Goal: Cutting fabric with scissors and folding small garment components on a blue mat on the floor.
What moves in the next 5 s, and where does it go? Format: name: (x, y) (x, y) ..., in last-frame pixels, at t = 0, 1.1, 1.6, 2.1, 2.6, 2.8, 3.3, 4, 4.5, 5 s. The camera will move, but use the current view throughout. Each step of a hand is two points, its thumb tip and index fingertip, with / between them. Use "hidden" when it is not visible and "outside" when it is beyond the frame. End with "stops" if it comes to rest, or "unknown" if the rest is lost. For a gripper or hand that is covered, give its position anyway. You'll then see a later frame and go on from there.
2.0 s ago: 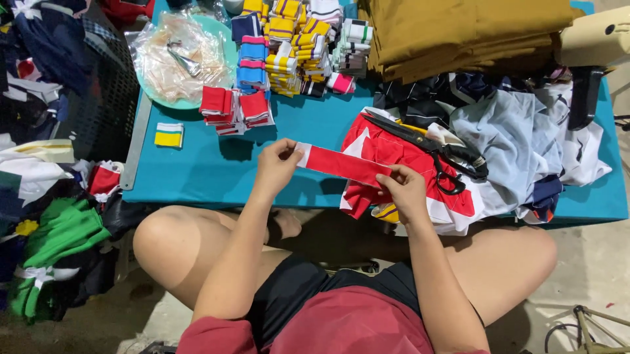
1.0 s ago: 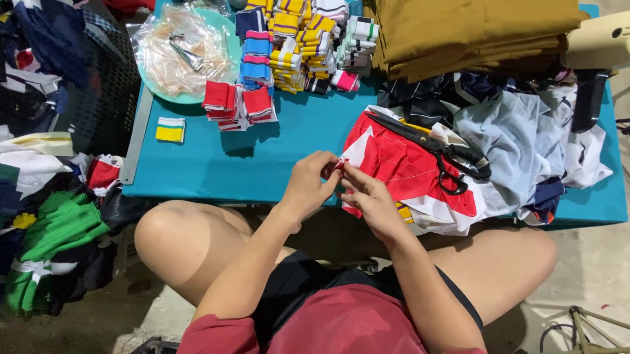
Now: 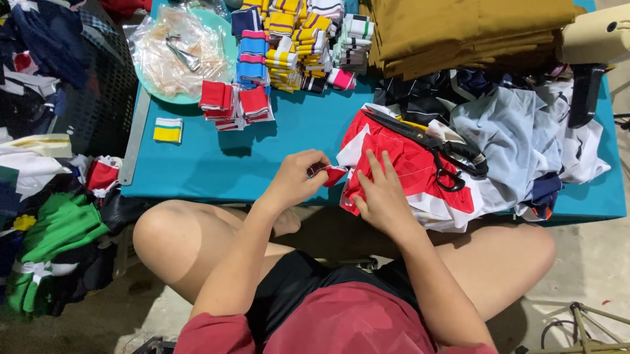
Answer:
small red fabric strip with white ends: (334, 176) (333, 176) (337, 181) (340, 175) (345, 170) (343, 172) (341, 174) (337, 168) (276, 126) (259, 102)
left hand: (325, 170)/(328, 174) (328, 170)/(331, 173) (319, 167)/(327, 167) (320, 163)/(327, 164) (323, 162)/(329, 162) (328, 167)/(330, 164) (339, 173)/(338, 169) (333, 166)/(332, 162) (273, 128)/(274, 130) (258, 112)/(263, 114)
right hand: (355, 196)/(359, 174) (351, 175)/(364, 189) (340, 183)/(341, 173) (349, 177)/(347, 169) (361, 170)/(361, 165) (357, 172)/(361, 167) (343, 173)/(347, 165) (337, 165)/(339, 157) (278, 131)/(282, 111) (268, 98)/(264, 88)

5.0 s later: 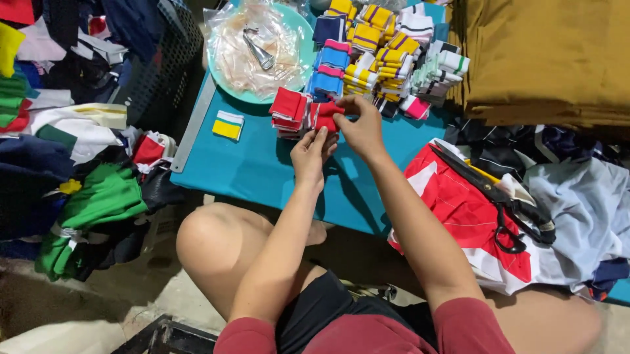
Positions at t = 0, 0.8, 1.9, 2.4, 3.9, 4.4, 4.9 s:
large black scissors: (495, 194) (495, 194) (495, 194) (487, 189) hidden (580, 183) (580, 183)
large red and white fabric piece: (461, 212) (461, 212) (461, 212) (450, 202) (485, 194) (477, 234) (532, 207)
left hand: (325, 127)/(327, 128) (344, 177)/(337, 186) (427, 236)/(431, 232) (428, 225)/(431, 222) (399, 150)/(389, 154) (440, 198)/(438, 193) (563, 189)/(507, 180)
right hand: (337, 114)/(336, 102) (323, 129)/(313, 119) (488, 268)/(512, 223) (482, 212)/(499, 188) (602, 201)/(594, 197) (495, 267)/(476, 251) (517, 220)/(517, 206)

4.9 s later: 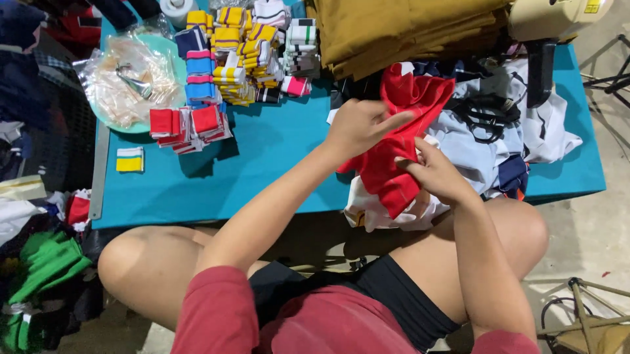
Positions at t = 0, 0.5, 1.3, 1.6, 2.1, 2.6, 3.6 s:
large red and white fabric piece: (396, 143) (365, 153) (348, 140) (332, 161) (333, 155) (340, 153) (347, 157)
left hand: (411, 117)/(374, 126) (314, 199)/(322, 199) (313, 207)/(313, 206) (321, 208)/(313, 199) (310, 187)/(317, 174) (304, 176)/(305, 161) (353, 121)/(356, 99)
right hand: (394, 159)/(391, 146) (381, 145)/(374, 143) (382, 56)/(384, 39) (352, 147)/(334, 113) (340, 202)/(347, 210) (377, 177)/(380, 177) (365, 168)/(368, 167)

